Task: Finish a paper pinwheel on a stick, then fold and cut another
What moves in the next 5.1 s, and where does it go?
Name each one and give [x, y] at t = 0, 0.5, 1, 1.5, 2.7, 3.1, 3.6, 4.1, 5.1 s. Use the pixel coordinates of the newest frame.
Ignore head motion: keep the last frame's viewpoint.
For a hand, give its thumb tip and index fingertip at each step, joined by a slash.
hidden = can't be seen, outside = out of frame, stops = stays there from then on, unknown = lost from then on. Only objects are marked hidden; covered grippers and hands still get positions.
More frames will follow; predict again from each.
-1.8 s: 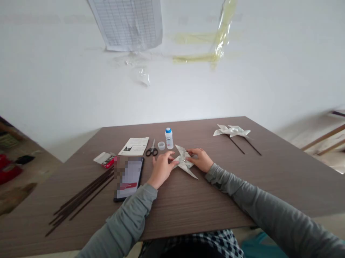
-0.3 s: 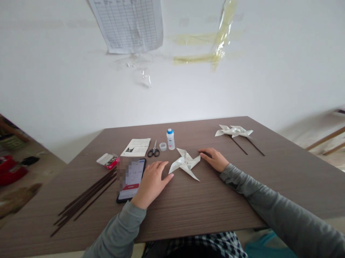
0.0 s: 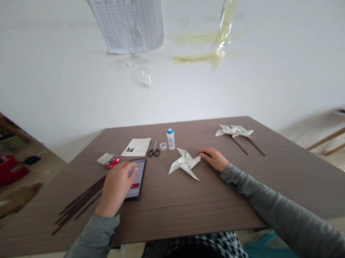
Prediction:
folded paper pinwheel head: [185, 163] [185, 163] [185, 163] [185, 163] [185, 163] [186, 163] [186, 163] [188, 161] [193, 164]
thin brown stick: [95, 200] [103, 192] [105, 190] [124, 179] [156, 173] [158, 173] [157, 173] [156, 173] [170, 162]
left hand: [133, 168]/[138, 167] [113, 175]/[117, 180] [116, 174]/[119, 178] [137, 162]/[139, 165] [163, 163]/[164, 167] [159, 170]/[162, 170] [159, 169]/[162, 172] [158, 168]/[162, 173] [168, 162]/[172, 164]
right hand: [198, 154]/[196, 155] [198, 154]/[197, 157] [199, 154]/[197, 157] [198, 155]/[197, 157] [199, 155]/[197, 157] [190, 158]/[190, 155] [185, 162]/[188, 160] [188, 160]/[188, 155] [191, 159]/[191, 161]

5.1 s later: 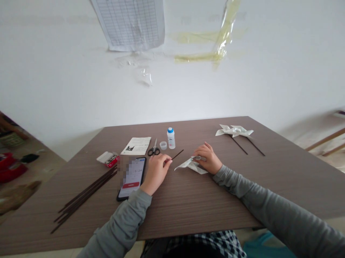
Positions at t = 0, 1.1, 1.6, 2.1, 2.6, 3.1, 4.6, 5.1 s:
thin brown stick: [169, 161] [179, 163] [179, 163] [179, 163] [176, 169] stops
left hand: [168, 161]/[171, 163] [173, 164]/[178, 165] [173, 164]/[178, 166] [173, 164]/[178, 166] [172, 170]/[177, 172] [173, 170]/[176, 173] [173, 170]/[177, 164] [175, 170]/[177, 163]

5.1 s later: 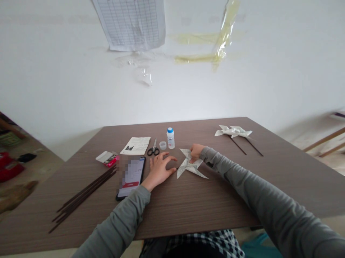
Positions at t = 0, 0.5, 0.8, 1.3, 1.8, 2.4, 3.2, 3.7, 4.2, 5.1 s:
folded paper pinwheel head: [190, 163] [190, 163] [189, 162] [189, 163] [189, 161] [189, 161] [190, 159] [192, 153] [189, 146] [185, 136]
thin brown stick: [177, 169] [177, 168] [177, 169] [177, 169] [176, 169] [178, 169] [178, 168] [177, 164] [177, 158] [179, 152]
left hand: [174, 169]/[176, 162] [174, 169]/[176, 161] [174, 169]/[176, 161] [174, 169]/[175, 160] [174, 169]/[174, 159] [176, 170]/[176, 159] [174, 169]/[175, 159] [170, 168]/[172, 169] [169, 164]/[170, 167] [176, 157]/[176, 162]
right hand: [190, 164]/[188, 158] [190, 162]/[186, 158] [193, 162]/[189, 159] [193, 163]/[190, 161] [185, 161]/[189, 158] [189, 160]/[192, 159] [186, 159]/[190, 156] [191, 152]/[192, 150] [195, 142]/[194, 140] [183, 155]/[186, 157]

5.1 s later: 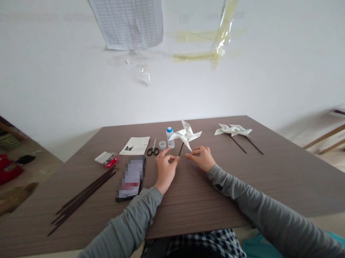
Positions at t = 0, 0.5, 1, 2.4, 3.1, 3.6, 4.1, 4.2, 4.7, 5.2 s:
folded paper pinwheel head: [186, 135] [192, 135] [200, 135] [206, 132] [211, 129] [214, 129] stops
thin brown stick: [180, 152] [189, 153] [205, 151] [214, 143] [218, 139] [220, 139] [223, 141] stops
left hand: [177, 157]/[177, 162] [185, 160]/[187, 163] [184, 164]/[185, 158] [181, 168]/[182, 159] [181, 169]/[182, 160] [181, 169]/[182, 160] [182, 169]/[183, 161] [182, 168]/[183, 161] [181, 170]/[182, 159] [149, 152]/[150, 151]
right hand: [183, 155]/[187, 157] [186, 153]/[189, 153] [203, 147]/[202, 148] [218, 144]/[211, 142] [221, 140]/[213, 139] [223, 139]/[216, 138] [201, 146]/[198, 142] [194, 152]/[190, 145] [192, 157]/[187, 148] [192, 157]/[188, 148]

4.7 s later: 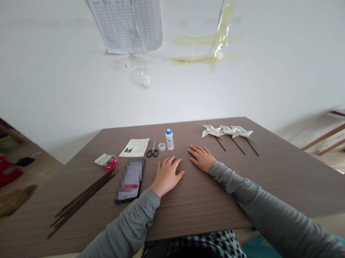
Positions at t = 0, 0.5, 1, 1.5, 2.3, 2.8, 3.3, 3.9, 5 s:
printed paper square with black picture: [135, 148] [135, 148] [135, 148] [136, 147] [137, 146] [137, 146] [137, 146] [138, 147] [155, 163]
left hand: [180, 171]/[181, 161] [148, 154]/[149, 153] [145, 155]/[144, 155] [140, 154]/[141, 155] [138, 150]/[139, 152] [141, 152]/[146, 146] [142, 151]/[147, 147] [140, 148]/[145, 143] [157, 172]/[163, 167]

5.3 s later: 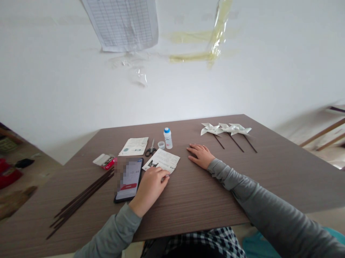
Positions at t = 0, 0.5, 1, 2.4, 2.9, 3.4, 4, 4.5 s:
printed paper square with black picture: [161, 161] [168, 162] [174, 163] [182, 163] stops
left hand: [165, 176]/[171, 177] [174, 178]/[178, 178] [169, 181]/[173, 181] [173, 170]/[175, 168] [171, 170]/[170, 160] [174, 171]/[179, 161] [171, 171]/[173, 161] [172, 170]/[173, 158]
right hand: [188, 156]/[185, 149] [183, 168]/[176, 165] [187, 172]/[183, 173] [186, 164]/[181, 159] [193, 160]/[185, 156] [186, 167]/[178, 159] [190, 165]/[185, 153] [187, 167]/[181, 155]

